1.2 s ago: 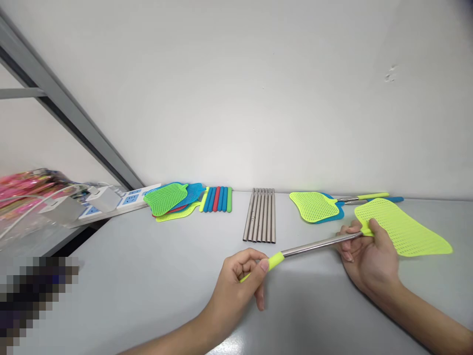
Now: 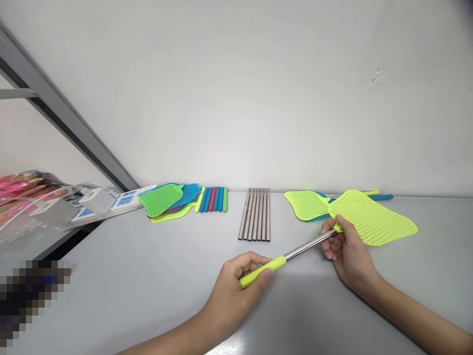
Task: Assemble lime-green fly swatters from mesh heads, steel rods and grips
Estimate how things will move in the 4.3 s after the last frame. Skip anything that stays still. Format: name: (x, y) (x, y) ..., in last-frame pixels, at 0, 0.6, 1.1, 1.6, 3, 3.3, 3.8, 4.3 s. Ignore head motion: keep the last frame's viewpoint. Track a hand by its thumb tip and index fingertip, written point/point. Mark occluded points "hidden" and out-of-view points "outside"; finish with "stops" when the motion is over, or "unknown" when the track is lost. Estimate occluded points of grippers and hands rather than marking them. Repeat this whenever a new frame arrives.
lime-green mesh swatter head with steel rod: (366, 217) (359, 217) (358, 217) (345, 192) (364, 226) (361, 229) (353, 231) (347, 236)
left hand: (274, 272)/(275, 272) (273, 269)/(272, 271) (273, 273)/(277, 273) (267, 264)/(274, 260) (271, 277)/(278, 289) (269, 278)/(276, 292) (268, 275)/(276, 297) (269, 274)/(271, 303)
right hand: (337, 216)/(326, 233) (327, 217)/(326, 236) (328, 217)/(323, 243) (368, 177)/(354, 179) (350, 215)/(333, 210) (348, 219)/(336, 219) (340, 223)/(328, 220) (337, 227)/(326, 222)

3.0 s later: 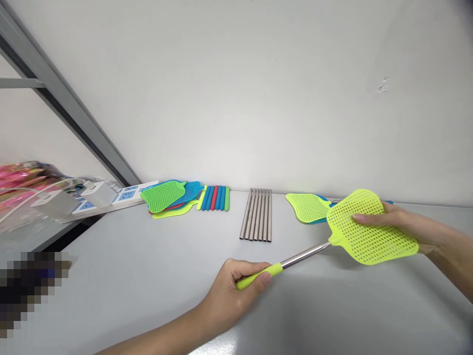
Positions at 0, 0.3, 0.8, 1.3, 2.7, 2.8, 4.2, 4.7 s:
lime-green mesh swatter head with steel rod: (366, 230) (362, 233) (355, 234) (349, 238) (339, 248) (339, 249) (339, 261) (334, 258)
lime-green handle grip: (259, 276) (258, 278) (257, 275) (257, 276) (250, 311) (250, 310) (225, 328) (220, 326)
left hand: (272, 276)/(278, 288) (271, 277)/(276, 291) (270, 273)/(276, 295) (271, 273)/(271, 301) (272, 290)/(267, 314) (273, 292)/(267, 313) (273, 298)/(261, 332) (270, 280)/(252, 322)
right hand: (351, 218)/(334, 213) (349, 222)/(337, 221) (341, 226)/(329, 222) (338, 230)/(328, 224) (329, 243)/(316, 235) (329, 243)/(316, 235) (329, 226)/(310, 230) (326, 224)/(305, 227)

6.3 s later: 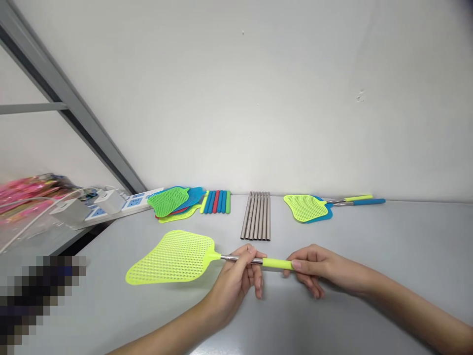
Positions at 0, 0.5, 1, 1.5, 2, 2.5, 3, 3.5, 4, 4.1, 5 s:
lime-green mesh swatter head with steel rod: (179, 258) (179, 261) (192, 250) (198, 240) (191, 255) (185, 258) (191, 250) (192, 249) (194, 247) (193, 247) (201, 239)
lime-green handle grip: (285, 264) (289, 264) (291, 254) (290, 252) (300, 267) (299, 272) (299, 267) (298, 267) (297, 267) (297, 267) (294, 264)
left hand: (253, 246)/(263, 257) (258, 248)/(268, 261) (237, 238)/(260, 244) (226, 233)/(240, 238) (227, 245)/(247, 251) (223, 248)/(244, 258) (226, 243)/(244, 250) (226, 242)/(243, 250) (226, 241)/(243, 249) (226, 241)/(243, 249) (229, 235)/(243, 242)
right hand: (291, 264)/(287, 279) (296, 259)/(301, 282) (299, 253)/(295, 266) (298, 251)/(297, 266) (296, 251)/(312, 281) (293, 253)/(313, 281) (292, 251)/(315, 281) (293, 251)/(308, 280) (293, 264)/(300, 283) stops

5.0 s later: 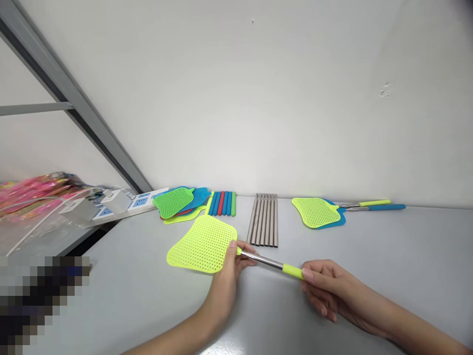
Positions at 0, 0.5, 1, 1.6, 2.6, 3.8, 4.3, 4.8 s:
lime-green mesh swatter head with steel rod: (205, 245) (209, 236) (208, 240) (207, 246) (207, 242) (194, 308) (196, 299) (201, 290)
lime-green handle grip: (305, 276) (304, 273) (307, 274) (309, 277) (308, 277) (316, 318) (321, 306) (328, 310)
left hand: (235, 241)/(250, 249) (239, 236)/(255, 245) (242, 239)/(258, 251) (244, 243)/(263, 254) (254, 257)/(275, 268) (276, 325)/(277, 332) (289, 319)/(278, 321) (273, 315)/(270, 328)
right hand: (304, 273)/(313, 297) (303, 268)/(306, 291) (304, 269)/(302, 289) (308, 272)/(303, 292) (306, 271)/(302, 292) (303, 305)/(320, 335) (318, 297)/(330, 336) (321, 303)/(324, 330)

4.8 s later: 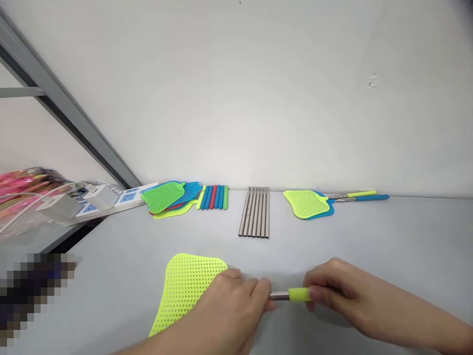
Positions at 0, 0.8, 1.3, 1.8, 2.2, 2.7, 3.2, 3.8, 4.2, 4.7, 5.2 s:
lime-green mesh swatter head with steel rod: (190, 282) (194, 296) (200, 279) (207, 264) (206, 267) (206, 267) (205, 268) (205, 269) (206, 269) (212, 287) (216, 303)
lime-green handle grip: (314, 294) (318, 314) (313, 291) (308, 271) (308, 272) (309, 273) (308, 271) (309, 269) (309, 269) (311, 268) (315, 268)
left hand: (262, 302)/(259, 314) (276, 313)/(264, 325) (273, 295)/(266, 308) (266, 279)/(256, 290) (269, 281)/(258, 292) (269, 282)/(258, 291) (269, 281)/(258, 291) (270, 280)/(258, 288) (267, 281)/(257, 289) (257, 282)/(252, 281) (258, 280)/(246, 297)
right hand: (307, 288)/(310, 313) (304, 305)/(322, 343) (304, 286)/(311, 317) (307, 268)/(313, 293) (304, 266)/(313, 291) (302, 266)/(313, 292) (303, 265)/(311, 289) (302, 263)/(311, 287) (303, 264)/(312, 289) (306, 264)/(314, 285) (309, 265)/(314, 286)

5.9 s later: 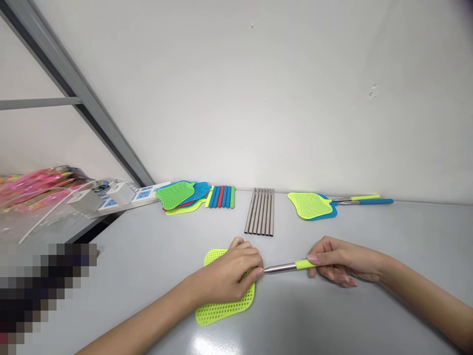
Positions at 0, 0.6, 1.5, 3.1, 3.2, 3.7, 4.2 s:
lime-green mesh swatter head with steel rod: (225, 287) (226, 288) (228, 284) (235, 295) (233, 296) (232, 295) (232, 291)
lime-green handle grip: (317, 262) (318, 263) (331, 280) (337, 312) (337, 314) (337, 314) hidden
left hand: (263, 273)/(255, 283) (266, 272)/(262, 280) (270, 280)/(268, 289) (278, 305)/(281, 313) (277, 304)/(281, 313) (276, 304)/(277, 311) (276, 304)/(274, 308)
right hand: (310, 260)/(313, 278) (311, 259)/(312, 277) (315, 281)/(318, 297) (288, 304)/(296, 324) (287, 303)/(295, 323) (287, 303)/(313, 320) unknown

